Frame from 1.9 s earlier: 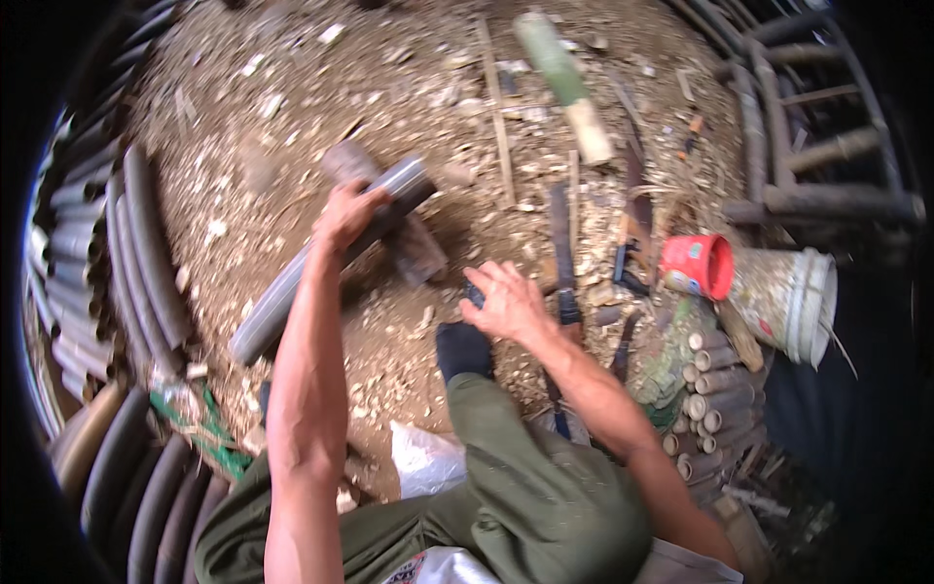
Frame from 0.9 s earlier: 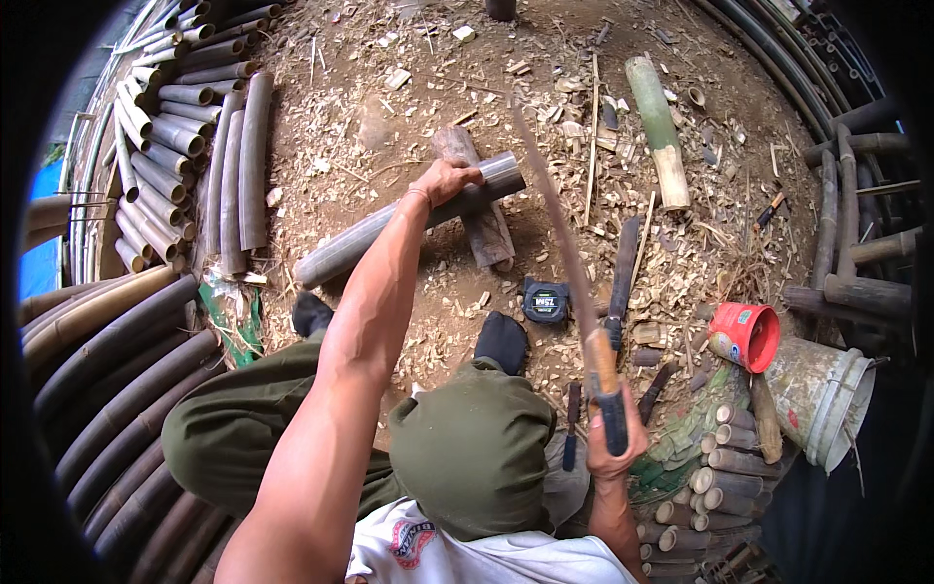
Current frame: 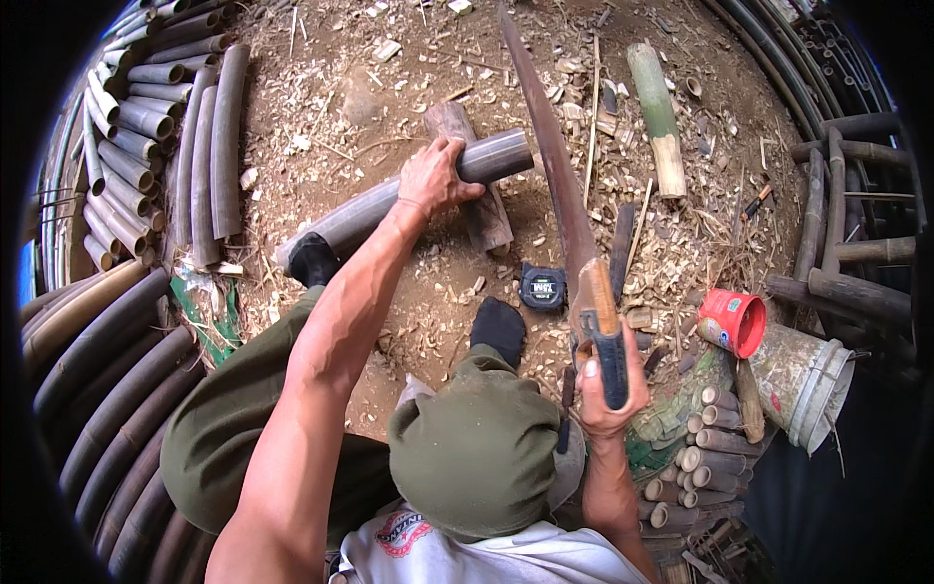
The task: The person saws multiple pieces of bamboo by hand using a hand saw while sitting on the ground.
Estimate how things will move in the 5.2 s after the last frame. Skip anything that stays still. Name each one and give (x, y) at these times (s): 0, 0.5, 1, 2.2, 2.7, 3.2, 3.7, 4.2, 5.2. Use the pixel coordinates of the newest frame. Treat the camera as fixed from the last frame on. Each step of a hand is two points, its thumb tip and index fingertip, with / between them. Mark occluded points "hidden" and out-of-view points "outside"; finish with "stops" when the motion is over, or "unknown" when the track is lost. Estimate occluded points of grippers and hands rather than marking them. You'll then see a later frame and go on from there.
hand saw with wooden and black handle: (574, 234) (533, 255) (509, 199) (521, 250) (519, 224) (507, 188) (507, 176) (511, 173) (505, 166)
dark gray bamboo tube: (397, 197) (404, 198) (407, 197) (401, 196) (407, 193) (406, 194) (410, 192) (414, 188) (406, 186)
left hand: (478, 191)/(462, 146) (492, 163)/(463, 160) (486, 169)/(463, 161) (477, 201)/(460, 158) (481, 197)/(466, 154) (480, 197)/(463, 155) (485, 194)/(469, 153) (488, 196)/(474, 153) (479, 195)/(464, 149)
right hand: (593, 367)/(618, 323) (558, 378)/(583, 337) (529, 315)/(548, 268) (545, 378)/(564, 341) (547, 350)/(564, 312) (534, 300)/(552, 257) (530, 288)/(550, 243) (530, 284)/(552, 236) (513, 264)/(537, 215)

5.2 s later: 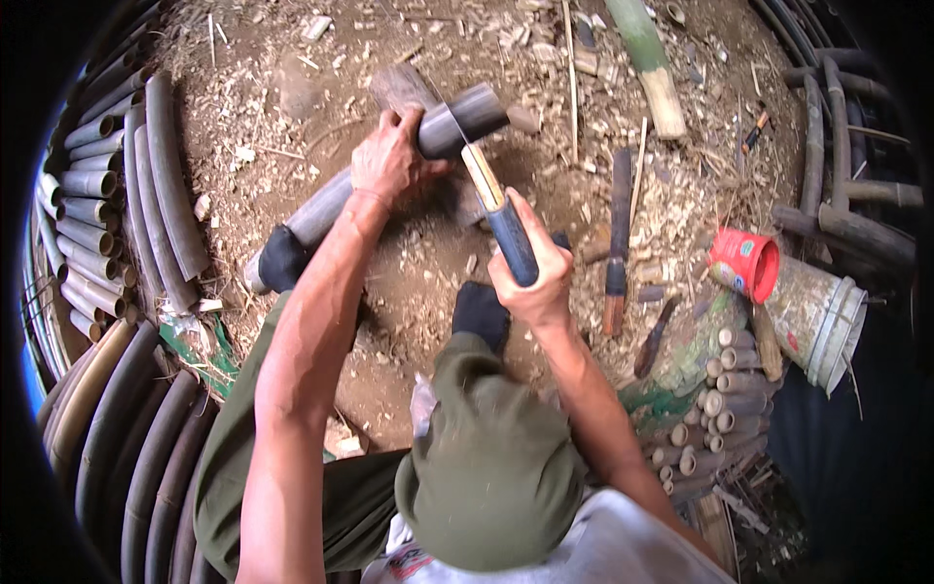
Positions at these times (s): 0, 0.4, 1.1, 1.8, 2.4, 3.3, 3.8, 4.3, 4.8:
hand saw with wooden and black handle: (467, 143) (468, 136) (485, 136) (519, 232) (470, 121) (491, 170) (503, 191) (532, 223) (519, 165)
dark gray bamboo tube: (358, 181) (395, 162) (411, 172) (381, 177) (406, 182) (402, 185) (387, 187) (385, 184) (378, 168)
left hand: (447, 165)/(419, 116) (554, 87)/(532, 59) (518, 137)/(512, 130) (495, 133)/(489, 126) (520, 138)/(512, 129) (514, 138)/(504, 127) (503, 134)/(496, 127) (501, 135)/(498, 127) (601, 80)/(582, 98)
right hand: (500, 246)/(518, 186) (508, 250)/(522, 179) (520, 260)/(532, 197) (574, 371)/(583, 326) (498, 222)/(516, 156) (535, 281)/(544, 228) (548, 311)/(556, 257) (579, 347)/(589, 296) (487, 271)/(523, 213)

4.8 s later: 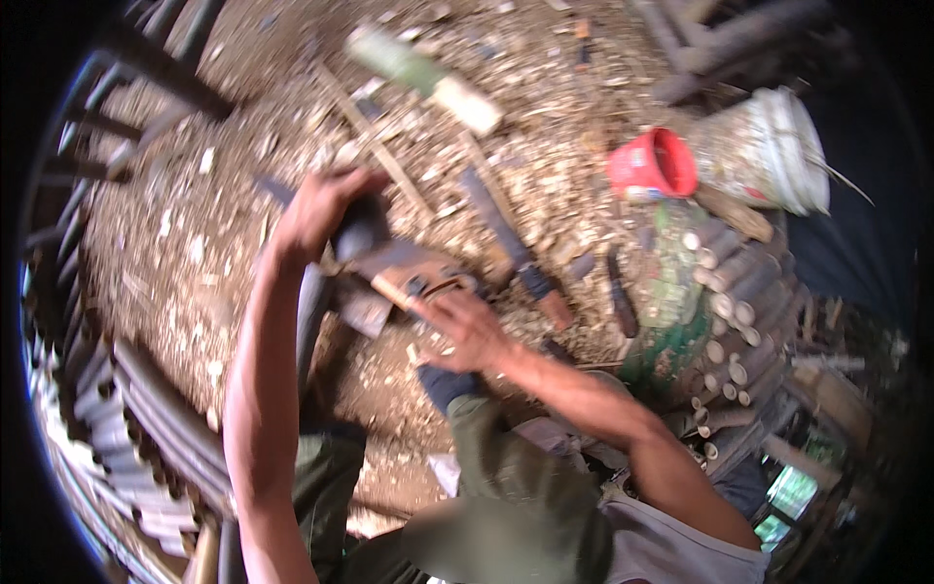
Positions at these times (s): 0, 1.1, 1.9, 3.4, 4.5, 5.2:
hand saw with wooden and black handle: (382, 267) (354, 272) (322, 267) (322, 267) (461, 268) (478, 337)
dark gray bamboo tube: (312, 307) (312, 307) (332, 309) (296, 337) (276, 326) (286, 331)
purplish-brown bamboo tube: (168, 397) (176, 426) (221, 421) (277, 394) (308, 302) (319, 309)
left hand: (370, 170)/(380, 185) (251, 447)/(234, 471) (340, 418)/(296, 394) (236, 416)/(259, 416) (226, 422)/(244, 423) (232, 430)/(249, 429)
right hand: (423, 354)/(417, 295) (476, 328)/(429, 286) (286, 411)/(285, 370) (328, 296)/(287, 253) (552, 338)/(540, 303) (580, 406)/(575, 367)

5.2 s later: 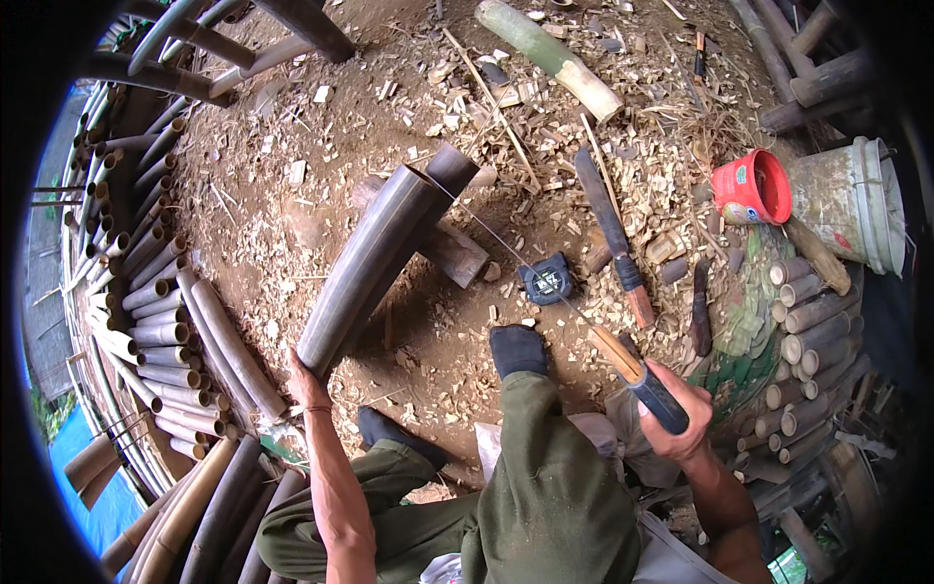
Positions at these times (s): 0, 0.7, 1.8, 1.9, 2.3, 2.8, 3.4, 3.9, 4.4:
hand saw with wooden and black handle: (562, 299) (549, 166) (477, 260) (484, 269) (433, 210) (428, 211) (506, 275) (524, 294) (523, 298)
dark gray bamboo tube: (365, 267) (293, 325) (280, 312) stops
purplish-brown bamboo tube: (409, 241) (364, 264) (351, 285) (348, 285) (346, 279) (351, 279) (348, 282) stops
left hand: (284, 347)/(301, 353) (261, 383)/(256, 390) (419, 205)/(398, 221) (419, 206)/(398, 221) (422, 206)/(401, 221) (439, 236)/(405, 212) (432, 235)/(398, 216) stops
right hand: (642, 397)/(649, 353) (657, 298)/(657, 236) (567, 351)/(560, 298) (576, 368)/(572, 317) (520, 303)/(510, 253) (511, 298)/(499, 249) (578, 384)/(577, 338) (598, 400)/(601, 359) (593, 393)/(594, 354)

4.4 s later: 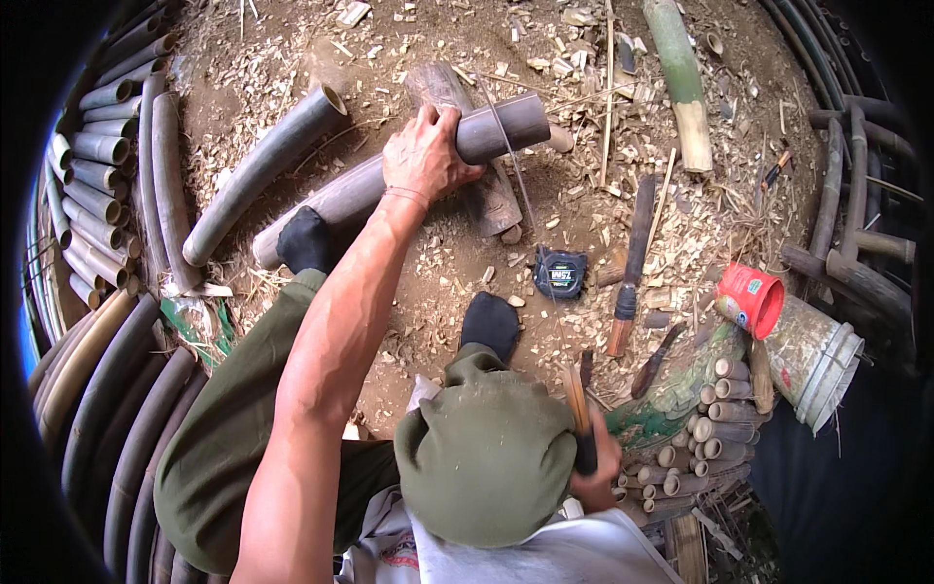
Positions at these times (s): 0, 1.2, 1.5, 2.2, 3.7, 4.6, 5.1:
hand saw with wooden and black handle: (549, 285) (522, 142) (545, 283) (506, 151) (505, 172) (497, 145) (500, 164)
purplish-brown bamboo tube: (388, 177) (409, 172) (395, 175) (399, 169) (451, 167) (458, 163) (450, 162)
left hand: (477, 169)/(456, 123) (491, 166)/(475, 114) (478, 163)/(460, 112) (476, 158)/(458, 109) (543, 146)/(540, 138) stops
right hand: (569, 406)/(590, 374) (548, 276)/(573, 224) (570, 416)/(596, 382) (538, 267)/(560, 208) (546, 304)/(571, 250) (530, 273)/(560, 212) (539, 292)/(562, 235)

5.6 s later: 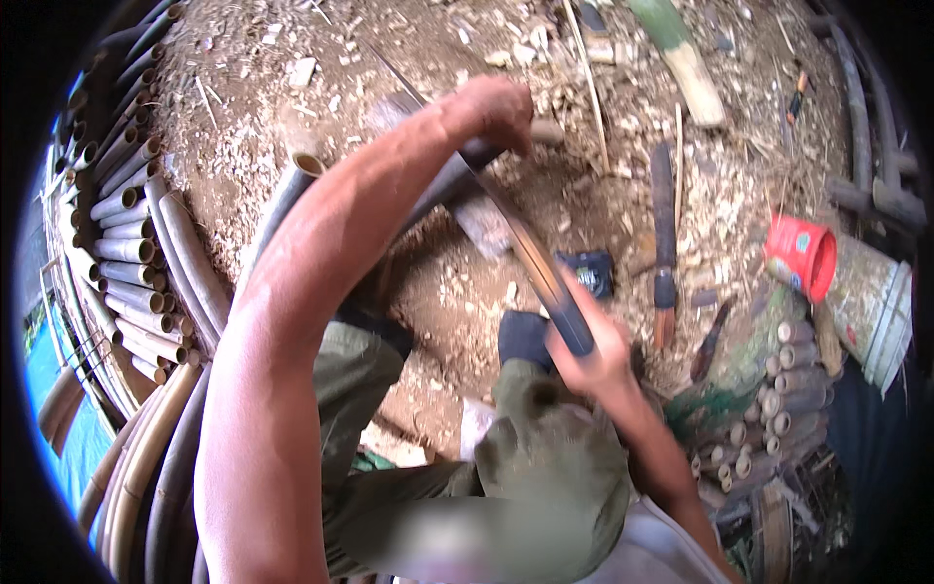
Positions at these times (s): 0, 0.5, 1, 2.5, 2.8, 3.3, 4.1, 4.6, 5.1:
hand saw with wooden and black handle: (499, 204) (500, 201) (495, 183) (523, 62) stops
dark gray bamboo tube: (273, 219) (273, 219) (273, 219) (273, 219) (273, 219) (273, 219) (273, 219) (273, 219) (292, 229)
purplish-brown bamboo tube: (430, 197) (434, 196) (440, 193) (389, 240) (361, 227) (367, 248) (449, 122) (735, 154) (736, 208)
reddish-brown bamboo tube: (190, 260) (190, 260) (190, 260) (190, 260) (190, 260) (170, 291) (248, 367) (346, 262) (379, 236)
left hand: (517, 154)/(516, 143) (520, 151)/(520, 142) (520, 148)/(519, 136) (394, 234)/(355, 205) (334, 218)/(294, 207) (243, 297)/(220, 314) (259, 343)/(276, 305) (396, 202)/(418, 192) (282, 286)/(253, 258)

